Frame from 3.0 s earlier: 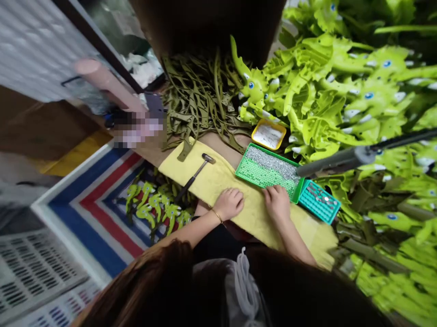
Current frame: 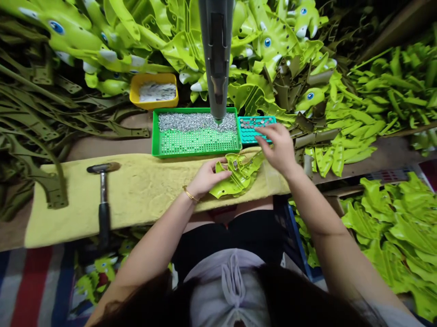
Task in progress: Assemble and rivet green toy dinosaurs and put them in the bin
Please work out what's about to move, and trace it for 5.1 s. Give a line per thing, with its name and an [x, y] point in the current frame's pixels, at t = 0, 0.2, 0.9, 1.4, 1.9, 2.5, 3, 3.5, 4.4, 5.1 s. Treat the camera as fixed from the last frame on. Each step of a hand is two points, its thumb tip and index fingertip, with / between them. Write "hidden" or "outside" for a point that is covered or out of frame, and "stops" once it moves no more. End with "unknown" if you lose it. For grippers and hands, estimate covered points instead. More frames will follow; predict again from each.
green dinosaur shell half, hollow side: [238, 175] [234, 176] [230, 180] [236, 178] [236, 177] [236, 179] [228, 183] [224, 182] [228, 176] [234, 173]
long curved olive plastic strip: hidden hidden hidden hidden hidden hidden hidden hidden [165, 126] [170, 188]
left hand: [236, 173]/[234, 163] [235, 174]/[235, 164] [232, 176]/[233, 166] [233, 178]/[234, 166] [232, 176]/[233, 165] [233, 178]/[233, 166] [249, 203]/[246, 195] [213, 239]/[231, 221] [164, 144]/[157, 121] [215, 184]/[216, 170]
right hand: [251, 144]/[248, 139] [244, 153]/[241, 150] [236, 167]/[239, 168] [255, 142]/[252, 141] [250, 142]/[249, 142] [254, 170]/[251, 165] [245, 186]/[241, 182] [243, 193]/[238, 192] [237, 181]/[238, 176] [240, 178]/[241, 174]

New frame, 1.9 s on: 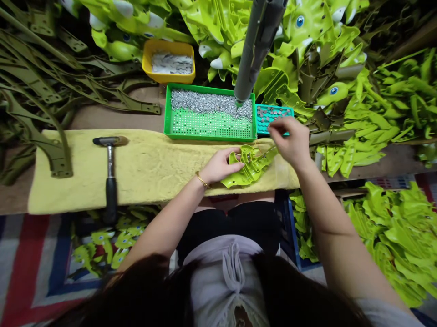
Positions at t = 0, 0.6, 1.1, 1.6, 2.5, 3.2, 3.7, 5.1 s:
green dinosaur shell half, hollow side: [247, 166] [247, 168] [240, 171] [237, 170] [240, 164] [246, 162] [245, 163] [239, 166]
long curved olive plastic strip: hidden hidden hidden hidden [184, 101] [181, 169] [179, 170] [183, 160]
left hand: [245, 165]/[245, 154] [246, 167]/[245, 155] [260, 193]/[256, 185] [219, 224]/[238, 208] [182, 122]/[174, 95] [225, 171]/[227, 157] [226, 173]/[228, 158] [179, 158]/[176, 167]
right hand: [267, 132]/[265, 132] [266, 161]/[264, 156] [257, 176]/[252, 172] [255, 182]/[250, 181] [249, 170]/[250, 165] [253, 168]/[253, 164] [255, 168]/[251, 165] [242, 160]/[238, 155]

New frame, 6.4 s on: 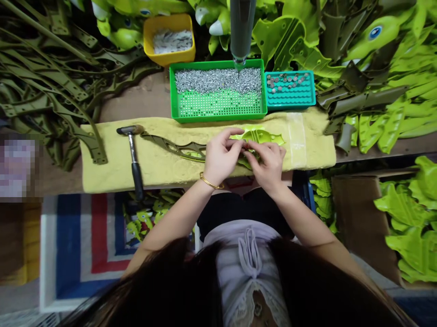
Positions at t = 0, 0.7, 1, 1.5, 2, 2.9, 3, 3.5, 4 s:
long curved olive plastic strip: [190, 150] [189, 150] [188, 152] [190, 151] [189, 151] [182, 147] [180, 147] [180, 146] [189, 151]
left hand: [242, 143]/[245, 134] [242, 161]/[245, 153] [245, 167]/[248, 158] [252, 156]/[246, 161] [252, 154]/[247, 159] [244, 158]/[247, 154] [244, 162]/[246, 154] [246, 166]/[244, 155] [248, 173]/[242, 154]
right hand: [247, 152]/[246, 143] [250, 158]/[250, 158] [251, 160]/[252, 159] [264, 157]/[262, 154] [259, 166]/[256, 162] [260, 155]/[261, 154] [290, 86]/[293, 86] outside outside

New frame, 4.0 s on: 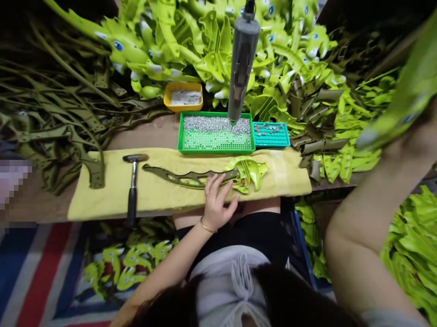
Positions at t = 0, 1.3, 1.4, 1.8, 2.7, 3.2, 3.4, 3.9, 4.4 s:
long curved olive plastic strip: [191, 178] [188, 177] [188, 177] [185, 171] [202, 157] [192, 157] [191, 156] [177, 164] [175, 178]
green dinosaur shell half with blue eye: [403, 104] [240, 172] [241, 172] [240, 171] [243, 165] [230, 163] [231, 161] [240, 166] [239, 164]
left hand: [240, 199]/[236, 182] [192, 196]/[186, 193] [191, 196]/[186, 193] [201, 174]/[201, 175] [215, 186]/[202, 174] [229, 184]/[215, 171] [226, 181]/[215, 168] [233, 184]/[241, 167] [223, 176]/[222, 163]
right hand: [401, 101]/[376, 107] [253, 181]/[246, 160] [253, 182]/[246, 161] [253, 181]/[247, 160] [269, 156]/[265, 171] [257, 152]/[253, 156] [255, 146]/[250, 154] [261, 162]/[255, 162] [274, 169]/[271, 161]

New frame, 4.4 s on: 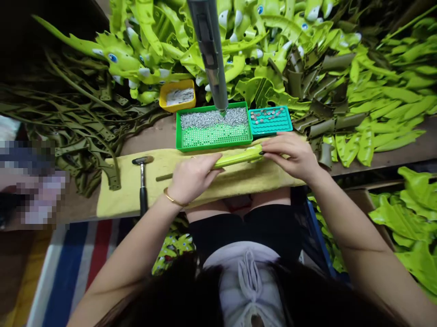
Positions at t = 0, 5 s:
long curved olive plastic strip: [167, 177] [196, 167]
green dinosaur shell half with blue eye: [232, 158] [243, 163]
left hand: [217, 171]/[217, 159] [181, 150]/[184, 136]
right hand: [270, 159]/[266, 151] outside

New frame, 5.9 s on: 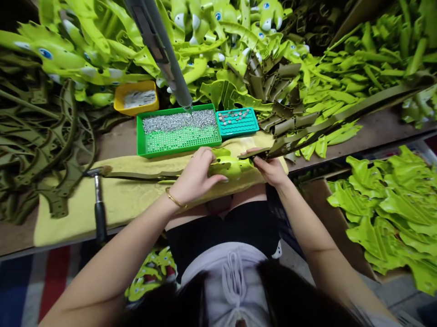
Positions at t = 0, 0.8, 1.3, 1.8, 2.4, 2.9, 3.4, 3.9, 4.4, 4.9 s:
long curved olive plastic strip: [154, 176] [132, 178] [116, 180] [113, 185] [109, 191] [146, 176] [167, 160] [168, 175] [157, 180] [150, 172]
green dinosaur shell half with blue eye: [229, 165] [218, 166] [216, 167] [217, 170] [217, 171] [227, 166] [227, 165] [222, 168] [216, 172] [213, 166]
long curved olive plastic strip: [335, 121] [298, 99] [296, 97] [296, 101] [298, 99] [332, 109] [288, 104] [285, 113] [282, 112] [278, 114]
short olive plastic sleeve: hidden [289, 149] [273, 159] [257, 154] [251, 149] [256, 159] [259, 144] [263, 145] [259, 146] [258, 143]
small green leaf-shaped insert: hidden hidden hidden hidden hidden hidden [320, 140] [273, 138] [271, 132] [272, 128]
left hand: [226, 175]/[215, 166] [236, 167]/[232, 155] [242, 162]/[236, 152] [242, 162]/[236, 151] [243, 165]/[236, 154] [240, 177]/[239, 148] [263, 144]/[253, 145] [262, 147]/[259, 137] [258, 150]/[260, 130] [257, 151]/[254, 133]
right hand: [255, 158]/[248, 153] [285, 153]/[297, 150] [264, 168]/[265, 159] [251, 162]/[253, 149] [243, 156]/[273, 131] [232, 160]/[236, 160] [322, 138]/[334, 137] [283, 134]/[273, 131] [280, 131]/[270, 127] [268, 133]/[261, 135]

